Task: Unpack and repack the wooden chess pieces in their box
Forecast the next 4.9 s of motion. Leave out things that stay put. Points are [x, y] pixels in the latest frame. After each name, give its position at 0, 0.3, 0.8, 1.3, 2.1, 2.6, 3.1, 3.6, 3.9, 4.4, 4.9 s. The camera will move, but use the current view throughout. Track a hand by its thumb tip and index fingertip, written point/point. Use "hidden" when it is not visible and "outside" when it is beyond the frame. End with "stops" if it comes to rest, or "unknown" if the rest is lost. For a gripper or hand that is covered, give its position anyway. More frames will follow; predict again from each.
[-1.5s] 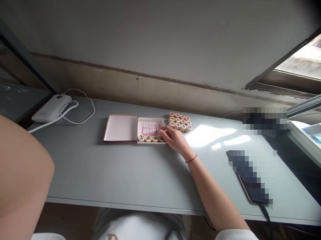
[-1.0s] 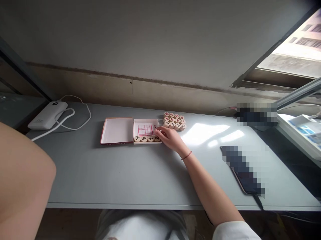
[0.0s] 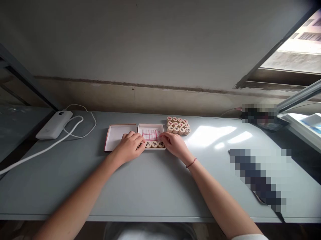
round wooden chess piece: hidden [162, 135] [169, 135] stops
round wooden chess piece: [142, 143] [142, 142] [144, 138] [153, 146] [171, 134] stops
round wooden chess piece: hidden hidden hidden hidden hidden hidden [161, 136] [178, 137] stops
round wooden chess piece: [148, 144] [148, 144] [148, 144] [148, 144] [148, 144] [148, 146] [150, 142] [150, 141] [155, 146] [178, 134] [178, 133]
left hand: [144, 143]/[145, 146] [144, 145]/[144, 144] [148, 140]/[147, 137] [151, 147]/[155, 141] [137, 139]/[141, 139] [149, 146]/[147, 147] [151, 145]/[152, 144] [150, 144]/[150, 139] [154, 148]/[154, 145] [156, 149]/[156, 142] [155, 149]/[158, 142]
right hand: [163, 137]/[160, 140] [163, 136]/[160, 136] [169, 135]/[169, 135] [152, 147]/[155, 146] [173, 137]/[172, 136] [158, 142]/[158, 140] [165, 138]/[164, 136] [181, 136]/[182, 137] [156, 149]/[158, 145] [180, 137]/[180, 135] [177, 135]/[178, 133]

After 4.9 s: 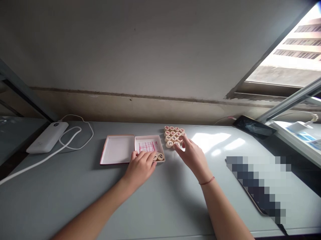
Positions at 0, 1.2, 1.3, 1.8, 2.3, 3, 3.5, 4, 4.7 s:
round wooden chess piece: [154, 157] [157, 161] [158, 162] [160, 160] [184, 150] [183, 144] stops
round wooden chess piece: [160, 157] [160, 157] [160, 157] [160, 157] [160, 157] [160, 157] [160, 157] [164, 156] [191, 148]
left hand: [155, 161]/[157, 153] [157, 165]/[158, 158] [158, 166]/[159, 159] [161, 164]/[162, 157] [160, 166]/[160, 154] [162, 161]/[159, 157] [161, 160]/[159, 160] [160, 157]/[163, 156] [160, 154]/[161, 152]
right hand: [175, 146]/[176, 143] [185, 148]/[183, 148] [187, 148]/[186, 150] [179, 150]/[179, 150] [184, 156]/[183, 155] [184, 148]/[183, 146] [165, 154]/[160, 156] [165, 158]/[161, 157] [192, 147]/[193, 148]

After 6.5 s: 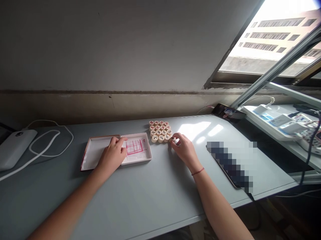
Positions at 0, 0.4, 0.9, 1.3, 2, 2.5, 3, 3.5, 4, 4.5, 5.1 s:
folded red-lined chessboard sheet: [135, 147] [135, 147] [135, 147] [135, 147] [135, 147] [142, 147] [166, 150] [163, 154] [165, 153] stops
left hand: [120, 147]/[126, 141] [120, 146]/[125, 141] [120, 146]/[125, 141] [121, 146]/[125, 141] [131, 149]/[132, 145] [134, 144]/[134, 145] [130, 149]/[129, 144] [126, 163]/[124, 156] [126, 162]/[124, 164] [130, 176]/[127, 184] [128, 174]/[124, 183]
right hand: [173, 142]/[172, 139] [174, 142]/[172, 139] [174, 142]/[172, 139] [174, 142]/[173, 138] [152, 151]/[148, 149] [152, 153]/[149, 146] [173, 147]/[169, 140] [165, 157]/[163, 155] [164, 155]/[164, 152] [138, 176]/[144, 180] [137, 172]/[143, 178]

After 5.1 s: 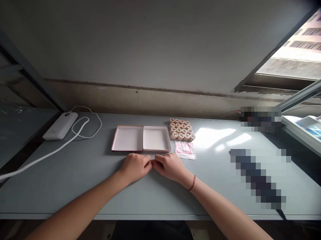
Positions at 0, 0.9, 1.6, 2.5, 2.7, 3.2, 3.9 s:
white chess box tray: [156, 139] [156, 139] [157, 139] [156, 155] [156, 154] [161, 163] [161, 163]
folded red-lined chessboard sheet: [185, 149] [185, 149] [184, 149] [157, 157] [155, 157] [159, 159] [159, 159]
left hand: [148, 161]/[144, 168] [148, 162]/[144, 168] [151, 152]/[153, 150] [145, 141]/[149, 140] [144, 141]/[148, 139] [145, 142]/[148, 139] [146, 146]/[147, 143]
right hand: [156, 160]/[161, 167] [157, 161]/[163, 167] [180, 151]/[183, 154] [156, 160]/[157, 163] [153, 161]/[154, 162] [166, 126]/[166, 122] [169, 119]/[169, 120]

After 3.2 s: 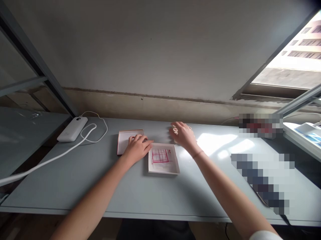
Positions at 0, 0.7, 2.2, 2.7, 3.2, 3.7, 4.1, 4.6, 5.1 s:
round wooden chess piece: [173, 124] [170, 123] [155, 151] hidden hidden hidden hidden hidden hidden
round wooden chess piece: [180, 126] [180, 126] [180, 126] [179, 125] [178, 125] [165, 146] [162, 150] [158, 155] [159, 152]
round wooden chess piece: hidden hidden hidden hidden [178, 129] [168, 147] [170, 145] [162, 151] [164, 147]
left hand: [150, 145]/[152, 143] [151, 149]/[152, 147] [153, 155]/[158, 147] [154, 154]/[159, 148] [154, 152]/[159, 151] [165, 151]/[167, 143] [159, 153]/[160, 155] [157, 157]/[162, 148] [158, 156]/[163, 148]
right hand: [170, 131]/[169, 127] [173, 125]/[172, 125] [158, 152]/[155, 153] [178, 125]/[178, 123] [178, 126]/[177, 125] [164, 148]/[164, 146] [168, 146]/[167, 144] [163, 156]/[161, 153] [166, 148]/[165, 147]

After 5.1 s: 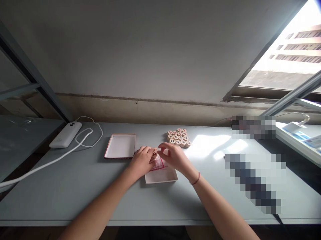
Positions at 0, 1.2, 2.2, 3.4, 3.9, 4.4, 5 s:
round wooden chess piece: [179, 129] [164, 140] [161, 154] [157, 154] [156, 154] [154, 155] hidden
round wooden chess piece: [184, 131] [184, 131] [184, 131] [184, 131] [190, 132] [182, 129] [163, 152]
left hand: [153, 159]/[158, 151] [162, 155]/[163, 142] [156, 172]/[157, 174] [158, 159]/[161, 151] [162, 157]/[162, 153] [162, 159]/[160, 145] [163, 157]/[167, 150]
right hand: [161, 151]/[160, 150] [165, 137]/[163, 136] [162, 156]/[160, 157] [165, 155]/[162, 155] [189, 131]/[188, 130] [182, 129]/[183, 127] [162, 153]/[162, 151]

